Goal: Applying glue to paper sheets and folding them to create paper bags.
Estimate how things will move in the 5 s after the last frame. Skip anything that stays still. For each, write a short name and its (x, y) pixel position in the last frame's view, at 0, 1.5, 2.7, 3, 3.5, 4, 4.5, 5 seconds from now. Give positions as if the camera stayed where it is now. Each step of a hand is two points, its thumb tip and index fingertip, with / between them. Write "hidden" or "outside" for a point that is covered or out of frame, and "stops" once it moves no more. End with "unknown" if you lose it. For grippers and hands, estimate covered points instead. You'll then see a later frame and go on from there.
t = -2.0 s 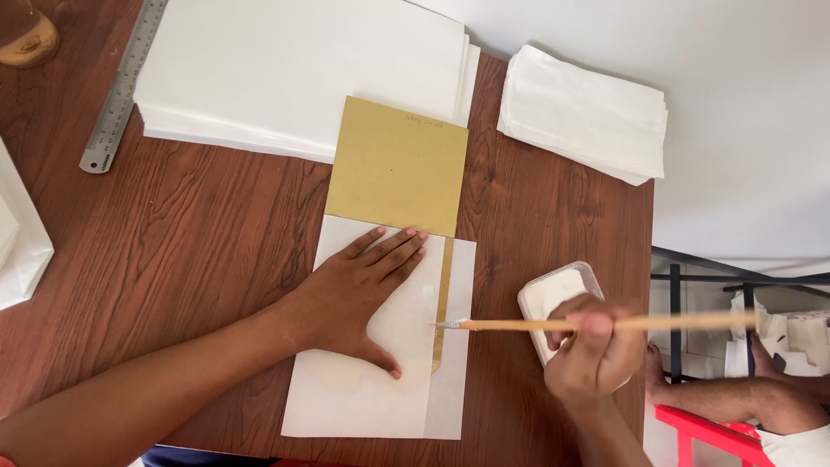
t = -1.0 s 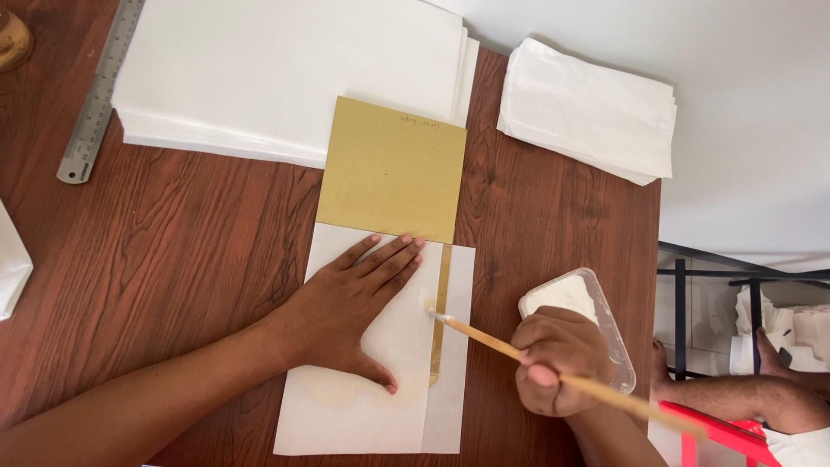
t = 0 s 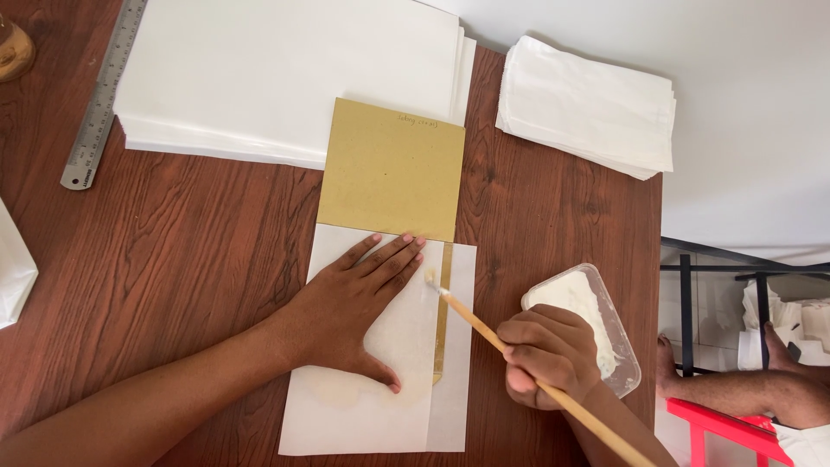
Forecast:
long wooden glue brush: (542, 383) (570, 269) (541, 371) (569, 387) (578, 275) (571, 387) (563, 374) (669, 324)
right hand: (518, 379)/(519, 355) (576, 259)/(557, 269) (524, 375)/(534, 360) (558, 382)/(543, 376) (580, 266)/(556, 271) (554, 385)/(536, 373) (540, 369)/(527, 353) (647, 327)/(617, 320)

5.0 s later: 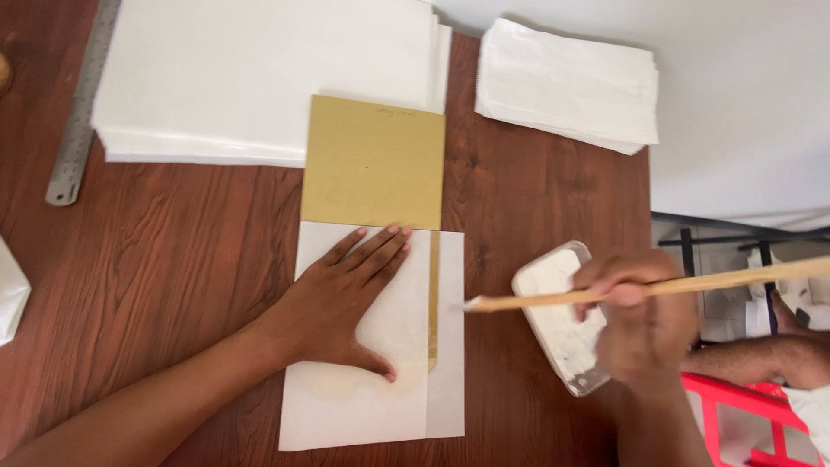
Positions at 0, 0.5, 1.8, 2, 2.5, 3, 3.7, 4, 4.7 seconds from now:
long wooden glue brush: (646, 289) (815, 361) (784, 360) (767, 354) (805, 379) (723, 322) (534, 431) (594, 409) (559, 388)
right hand: (623, 294)/(597, 290) (824, 359)/(765, 340) (823, 369)/(765, 352) (794, 357)/(744, 341) outside/(788, 371) (807, 321)/(749, 319) outside/(544, 436) (610, 419)/(576, 400) (578, 405)/(566, 389)

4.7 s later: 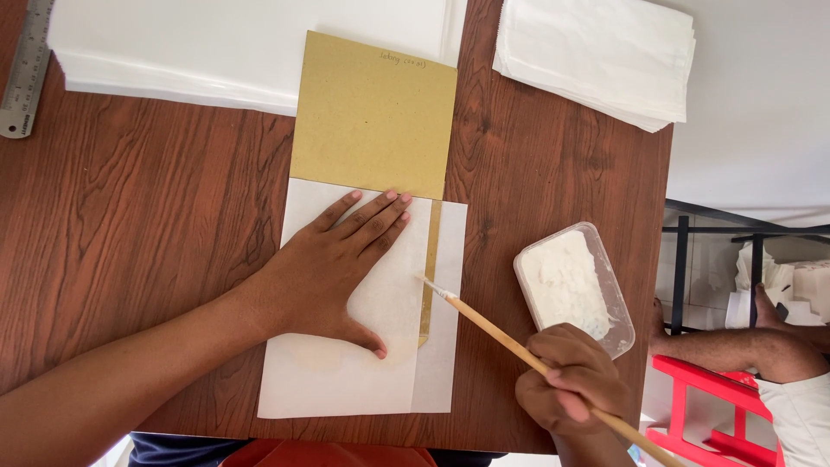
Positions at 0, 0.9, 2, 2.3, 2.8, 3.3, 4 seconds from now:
long wooden glue brush: (555, 376) (584, 400) (560, 397) (590, 330) (550, 399) (736, 368) (809, 361)
right hand: (574, 396)/(561, 377) (594, 413)/(561, 389) (573, 416)/(544, 392) (611, 328)/(580, 330) (564, 420)/(540, 394) (815, 388)/(752, 369) (829, 355)/(760, 338)

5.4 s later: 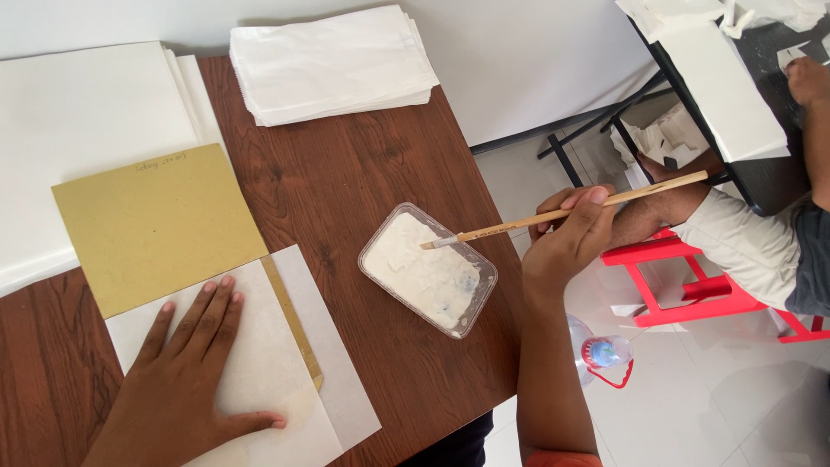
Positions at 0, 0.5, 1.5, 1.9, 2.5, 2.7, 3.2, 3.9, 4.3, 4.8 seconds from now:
long wooden glue brush: (565, 211) (543, 205) (529, 205) (525, 208) (414, 446) (397, 448) (430, 351) (431, 417) (408, 437) (420, 350)
right hand: (604, 193)/(568, 208) (579, 180)/(551, 201) (567, 174)/(539, 199) (572, 172)/(547, 197) (408, 430)/(428, 435) (401, 458)/(413, 434) (426, 345)/(428, 347) (402, 411)/(423, 418) (386, 430)/(423, 430) (411, 348)/(409, 342)

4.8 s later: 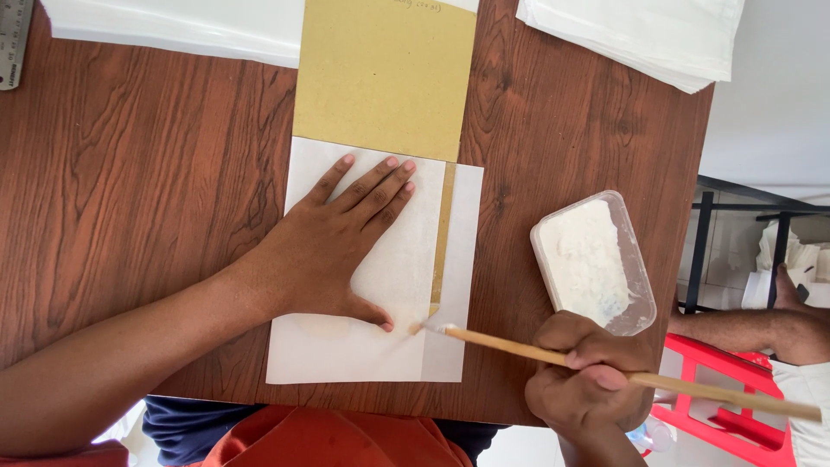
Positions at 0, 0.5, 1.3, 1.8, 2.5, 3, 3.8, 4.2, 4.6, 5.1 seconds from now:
long wooden glue brush: (610, 372) (560, 440) (537, 402) (537, 419) (616, 345) (531, 448) (704, 402) outside (829, 350) outside
right hand: (622, 373)/(580, 349) (531, 418)/(556, 436) (533, 373)/(555, 418) (536, 403)/(557, 435) (613, 342)/(580, 338) (514, 413)/(552, 452) (799, 466)/(760, 418) outside/(812, 380) outside/(768, 325) outside/(826, 360)

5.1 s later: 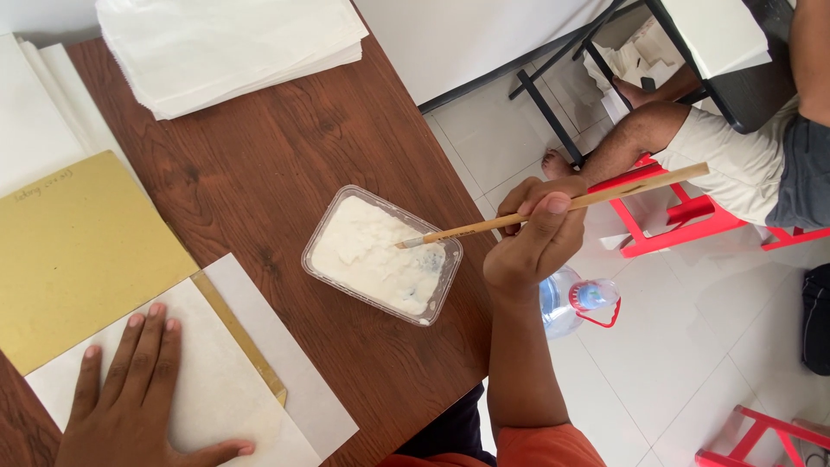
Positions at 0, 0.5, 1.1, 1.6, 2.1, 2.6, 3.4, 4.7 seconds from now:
long wooden glue brush: (552, 208) (540, 204) (540, 206) (414, 351) outside (380, 448) (391, 436) outside
left hand: (254, 447)/(166, 319) (250, 450)/(165, 320) (255, 445)/(165, 322) (270, 440)/(166, 326) (267, 443)/(163, 327) (266, 446)/(162, 328) (266, 445)/(164, 325) (270, 452)/(158, 329)
right hand: (562, 198)/(527, 208) (546, 191)/(516, 208) (578, 189)/(544, 202) (411, 347)/(411, 357) outside (376, 466)/(377, 437) (368, 462)/(383, 441) (388, 448)/outside

